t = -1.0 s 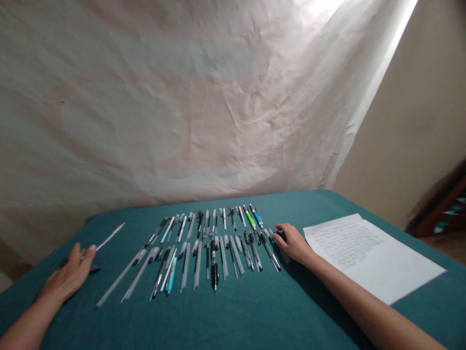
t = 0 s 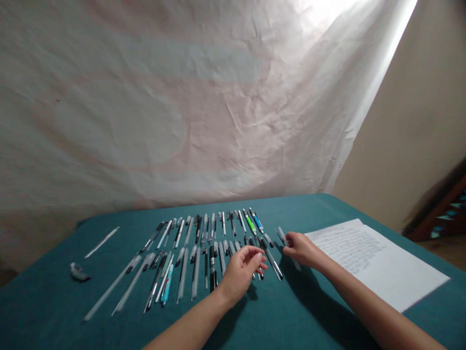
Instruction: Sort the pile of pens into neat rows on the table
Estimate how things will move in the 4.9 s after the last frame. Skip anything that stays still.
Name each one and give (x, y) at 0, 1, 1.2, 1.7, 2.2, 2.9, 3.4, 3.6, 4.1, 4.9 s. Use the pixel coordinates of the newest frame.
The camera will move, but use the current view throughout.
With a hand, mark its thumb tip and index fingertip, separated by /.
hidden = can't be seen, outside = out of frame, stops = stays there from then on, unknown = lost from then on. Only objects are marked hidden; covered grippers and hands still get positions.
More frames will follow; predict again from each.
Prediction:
clear pen with black end: (288, 248) (231, 230) (221, 230) (219, 237) (225, 238) (224, 239) stops
black ink refill: hidden (272, 211) (258, 237) (255, 241) (253, 245) hidden hidden hidden hidden hidden
small black pen end plug: hidden (264, 241) (264, 241) (264, 241) (264, 241) (264, 241) (266, 242) (266, 242) (256, 237) (249, 238)
left hand: (261, 254)/(265, 254) (241, 243)/(242, 238) (228, 235)/(229, 233) (226, 236)/(227, 237) (233, 240)/(233, 238) (232, 240)/(231, 236) (231, 241)/(231, 236) (232, 240)/(232, 237) (233, 241)/(232, 237) (235, 243)/(236, 239)
right hand: (285, 248)/(285, 247) (269, 215)/(267, 219) (257, 242)/(259, 249) unknown

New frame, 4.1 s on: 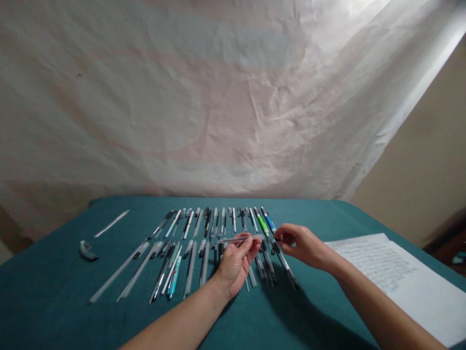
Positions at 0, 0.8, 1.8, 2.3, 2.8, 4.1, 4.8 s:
small black pen end plug: (276, 239) (271, 240) (268, 241) (265, 240) (264, 239) hidden hidden
right hand: (282, 244)/(277, 243) (276, 245)/(271, 243) (275, 245)/(268, 238) (271, 245)/(266, 241) (269, 244)/(264, 241) (266, 244)/(265, 243) (267, 246)/(266, 244)

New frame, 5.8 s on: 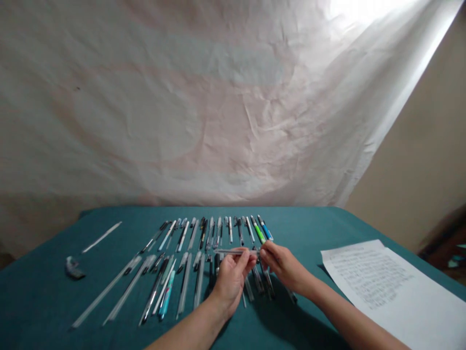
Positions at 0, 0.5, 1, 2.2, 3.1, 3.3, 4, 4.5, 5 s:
clear pen with black end: (237, 252) (252, 253) (322, 215) (314, 220) (358, 261) (357, 263) (357, 270) stops
handwritten white paper: (397, 294) (397, 294) (397, 294) (349, 267) stops
left hand: (248, 252)/(247, 249) (260, 255)/(264, 255) (288, 311)/(295, 301) (289, 317)/(300, 314) outside/(352, 304) outside/(348, 304) outside/(345, 308) stops
right hand: (263, 253)/(265, 263) (264, 275)/(258, 240) (317, 224)/(307, 222) (310, 229)/(302, 221) (340, 259)/(335, 255) (335, 262)/(335, 267) (337, 269)/(340, 275) stops

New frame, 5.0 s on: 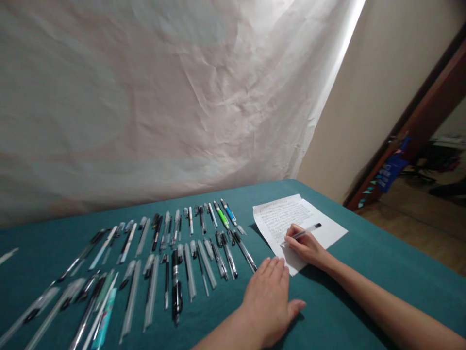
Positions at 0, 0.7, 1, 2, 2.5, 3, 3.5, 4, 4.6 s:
clear pen with black end: (302, 234) (303, 233) (301, 238) (246, 235) (250, 240) (241, 239) (239, 240) (240, 245) (210, 236)
clear pen cap: (241, 229) (241, 229) (241, 229) (235, 228) (225, 232) (229, 233) hidden hidden hidden
left hand: (310, 306)/(293, 268) (310, 306)/(292, 269) (303, 298)/(290, 267) (225, 235)/(225, 228) (213, 229)/(217, 230) (218, 230)/(221, 231) (220, 234)/(222, 237) (221, 236)/(225, 238) (197, 226)/(200, 225)
right hand: (287, 238)/(291, 243) (288, 236)/(291, 241) (285, 233)/(280, 232) (239, 232)/(239, 227) (247, 227)/(235, 228) (243, 230)/(241, 238) (242, 233)/(242, 243) (241, 238)/(242, 247) (240, 238)/(237, 239)

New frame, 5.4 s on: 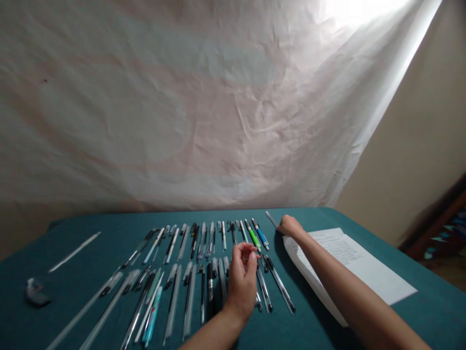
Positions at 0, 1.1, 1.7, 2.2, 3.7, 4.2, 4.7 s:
blue pen: (261, 234) (259, 234) (249, 258) (246, 251) stops
right hand: (279, 229)/(282, 229) (265, 240)/(266, 237) (266, 230)/(266, 233) (264, 234)/(264, 236) (258, 226)/(258, 227) unknown

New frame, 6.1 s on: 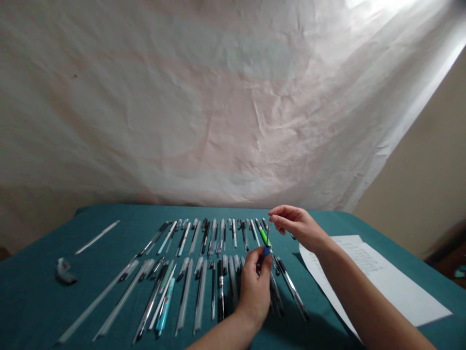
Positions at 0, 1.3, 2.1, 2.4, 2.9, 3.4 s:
gray pen grip tip: hidden (294, 236) (269, 208) (284, 207) (279, 215) (276, 235)
right hand: (274, 219)/(270, 217) (274, 218)/(267, 218) (271, 218)/(270, 219) (284, 218)/(279, 217) (280, 226)/(275, 224) (278, 247)/(272, 244)

